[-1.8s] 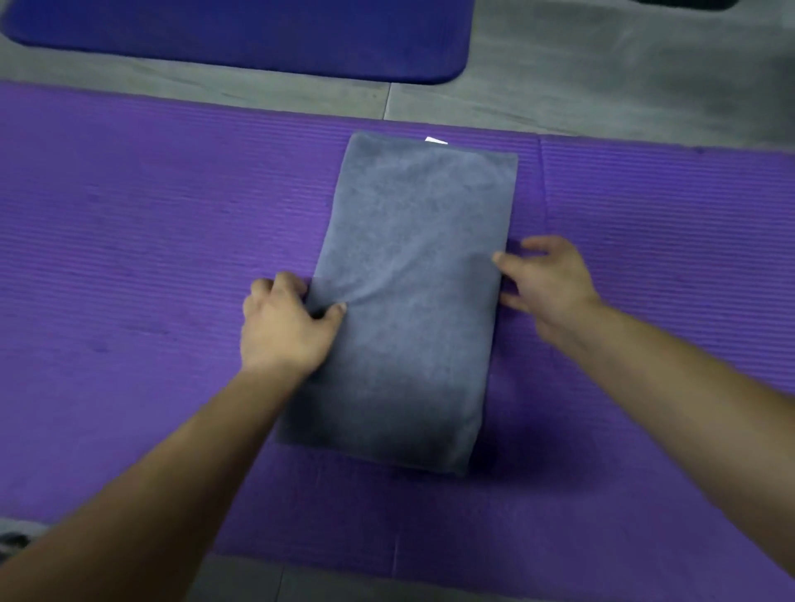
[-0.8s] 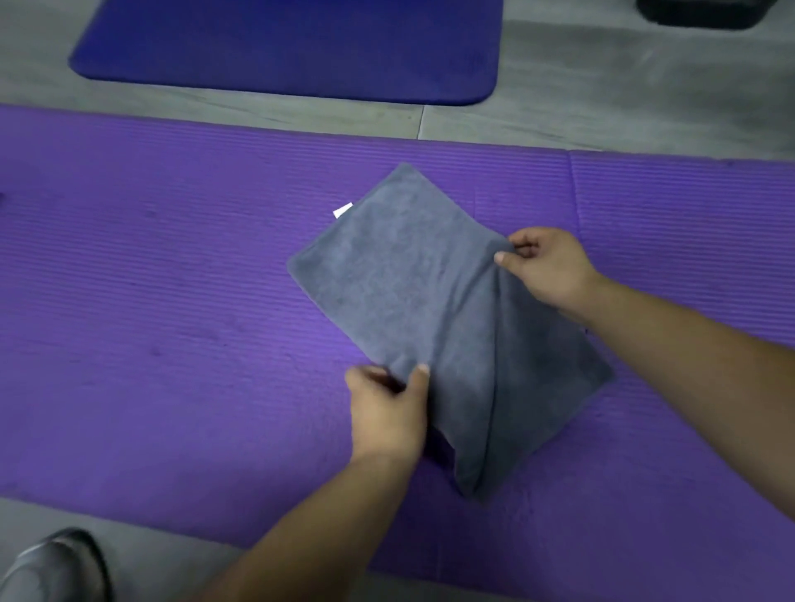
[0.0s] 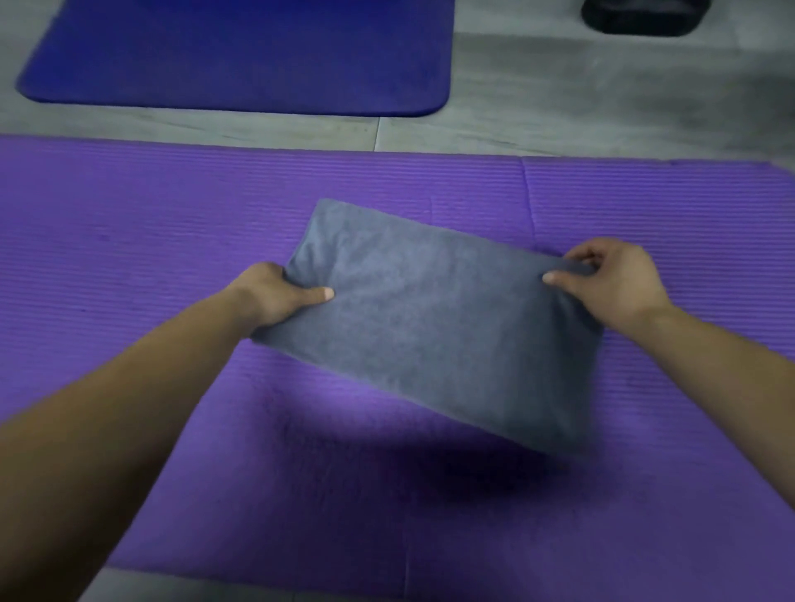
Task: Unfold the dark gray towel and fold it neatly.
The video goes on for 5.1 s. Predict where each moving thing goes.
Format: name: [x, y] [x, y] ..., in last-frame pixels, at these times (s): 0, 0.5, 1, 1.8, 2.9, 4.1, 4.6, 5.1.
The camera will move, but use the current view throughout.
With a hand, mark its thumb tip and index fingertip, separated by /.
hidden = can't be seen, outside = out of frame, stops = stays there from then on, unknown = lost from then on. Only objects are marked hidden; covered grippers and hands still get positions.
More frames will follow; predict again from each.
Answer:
dark gray towel: [441, 320] [446, 320] [445, 316] [445, 312] [447, 267] [449, 267] [441, 262] [456, 260]
left hand: [333, 293]/[301, 291] [323, 326]/[279, 330] [408, 411]/[400, 383] [386, 415]/[383, 378] [371, 227]/[365, 226] [380, 268]/[363, 225] [324, 260]/[286, 228] [333, 255]/[301, 269]
right hand: [541, 278]/[561, 269] [564, 257]/[589, 228] [492, 410]/[498, 388] [507, 392]/[513, 389] [503, 219]/[507, 227] [521, 277]/[529, 235] [417, 280]/[421, 246] [381, 298]/[384, 254]

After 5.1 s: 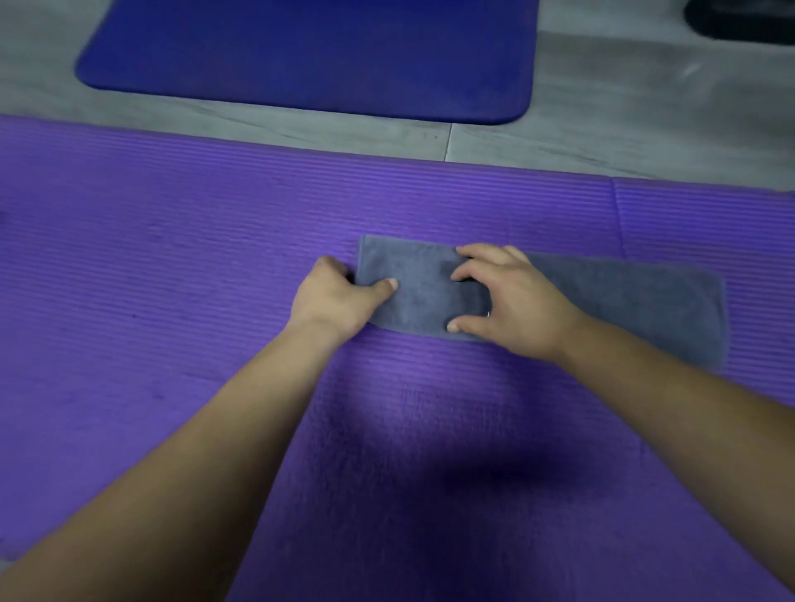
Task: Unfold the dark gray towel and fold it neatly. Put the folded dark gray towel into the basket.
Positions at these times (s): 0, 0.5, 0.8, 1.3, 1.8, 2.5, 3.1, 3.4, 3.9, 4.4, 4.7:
dark gray towel: [540, 295] [549, 297] [570, 303] [602, 302] [594, 303] [587, 299] [702, 306] [680, 307] [652, 338] [654, 355] [608, 373]
left hand: [404, 279]/[361, 288] [399, 266]/[384, 277] [422, 261]/[443, 248] [574, 323]/[542, 266] [552, 308]/[537, 259] [529, 289]/[479, 275] [704, 302]/[683, 273] [694, 300]/[613, 241] [656, 307]/[584, 305] [680, 322]/[616, 322] [598, 329]/[562, 332]
right hand: [451, 329]/[455, 280] [456, 331]/[451, 273] [474, 284]/[469, 261] [572, 297]/[598, 259] [595, 293]/[584, 265] [568, 327]/[571, 276] [731, 293]/[706, 301] [735, 304]/[719, 288] [675, 287]/[666, 295] [680, 292]/[675, 312] [643, 303]/[614, 312]

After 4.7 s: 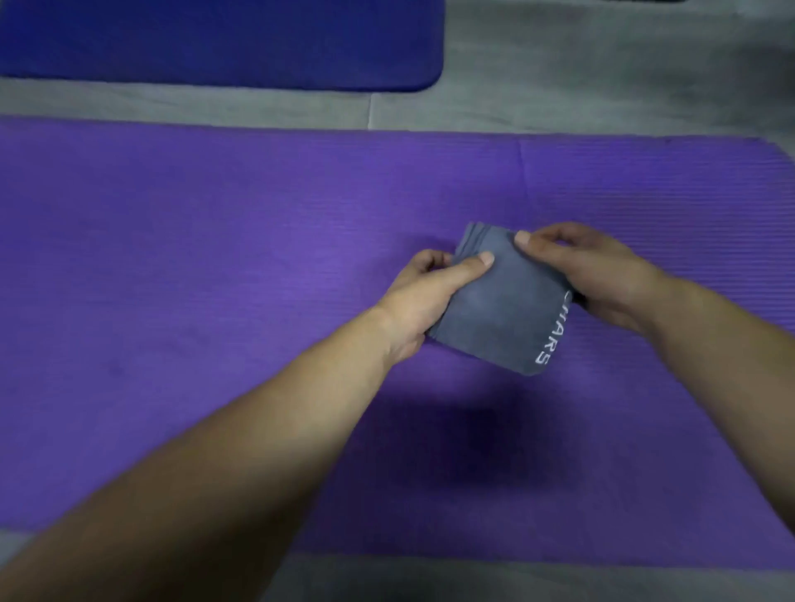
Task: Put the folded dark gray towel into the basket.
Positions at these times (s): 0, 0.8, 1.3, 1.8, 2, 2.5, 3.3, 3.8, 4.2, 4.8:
dark gray towel: [502, 300] hidden hidden hidden outside outside outside outside outside outside

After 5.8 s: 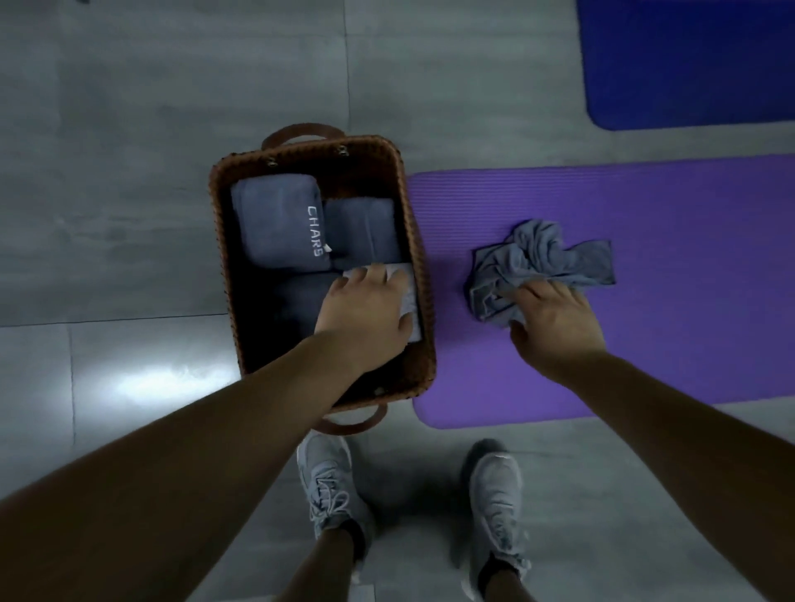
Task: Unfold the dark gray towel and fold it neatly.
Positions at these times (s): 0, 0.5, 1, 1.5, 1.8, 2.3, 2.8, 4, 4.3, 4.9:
dark gray towel: [534, 267] [534, 267] [541, 275] [561, 278] [615, 285] [790, 331] outside outside outside outside
left hand: [412, 310]/[399, 275] [532, 336]/[514, 323] [555, 298]/[543, 276] [590, 305]/[588, 309] [659, 316]/[654, 327] outside outside outside outside outside
right hand: [521, 332]/[517, 301] [612, 346]/[608, 327] [581, 296]/[582, 283] [630, 308]/[629, 313] [697, 318]/[704, 335] outside outside outside outside outside

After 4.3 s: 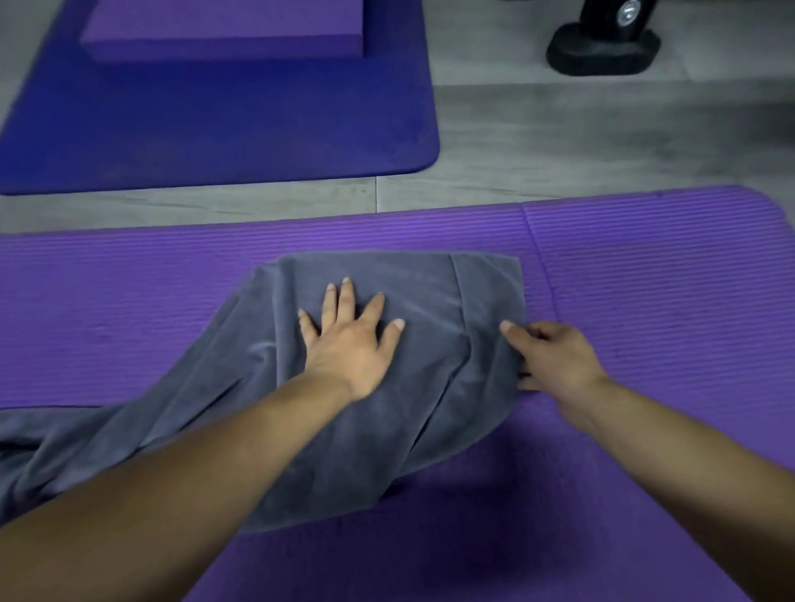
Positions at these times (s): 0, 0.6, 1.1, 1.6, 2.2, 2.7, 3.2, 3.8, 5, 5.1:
dark gray towel: [317, 391] [313, 381] [306, 379] [311, 385] [312, 393] [312, 407] [311, 400] [343, 388] [255, 401] [251, 401]
left hand: [398, 318]/[380, 290] [402, 317]/[379, 286] [403, 319]/[380, 286] [427, 331]/[403, 293] [433, 333]/[403, 293] [434, 345]/[402, 300] [382, 348]/[354, 303] [387, 318]/[363, 284] [125, 313]/[128, 315] [116, 311]/[118, 308]
right hand: [498, 326]/[506, 344] [530, 317]/[531, 350] [542, 351]/[535, 377] [561, 399]/[558, 413] [554, 444]/[560, 470] [548, 439]/[575, 454] [493, 266]/[491, 259] [496, 279]/[501, 260] [145, 319]/[149, 311] [140, 308]/[148, 306]

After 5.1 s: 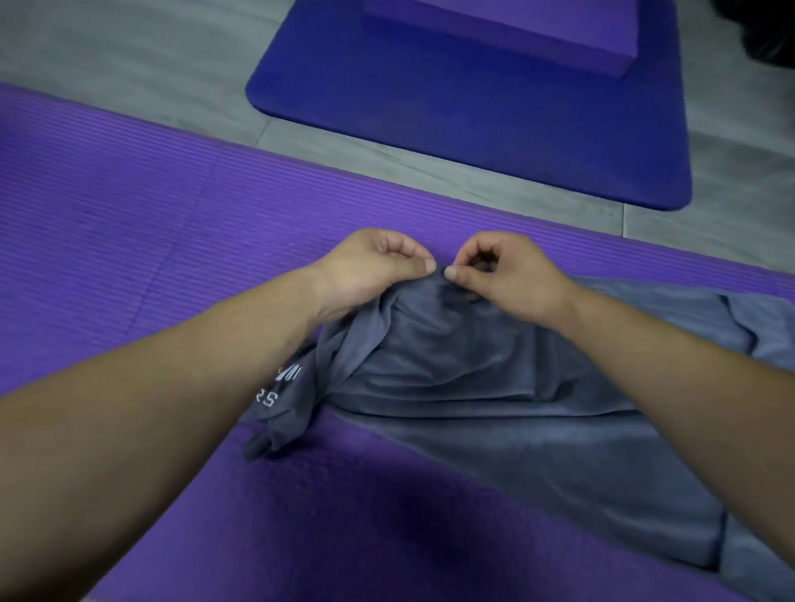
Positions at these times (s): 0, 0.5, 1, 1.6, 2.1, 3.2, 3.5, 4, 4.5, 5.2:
dark gray towel: [540, 397] [528, 384] [466, 371] [389, 365] [390, 353] [422, 339] [426, 344] [411, 348] [365, 357] [276, 355]
left hand: [431, 269]/[431, 266] [392, 237]/[381, 247] [335, 217]/[318, 234] [241, 211]/[236, 202] [162, 179]/[148, 183] [155, 340]/[167, 348] [142, 357]/[159, 366] [77, 348]/[92, 387] [78, 373]/[64, 424] outside
right hand: [444, 271]/[455, 272] [445, 230]/[452, 236] [345, 213]/[348, 220] [241, 202]/[240, 205] [275, 191]/[281, 185] [266, 400]/[281, 386] [270, 397]/[282, 379] [266, 405]/[283, 404] [209, 293]/[217, 279] [135, 154]/[157, 157]

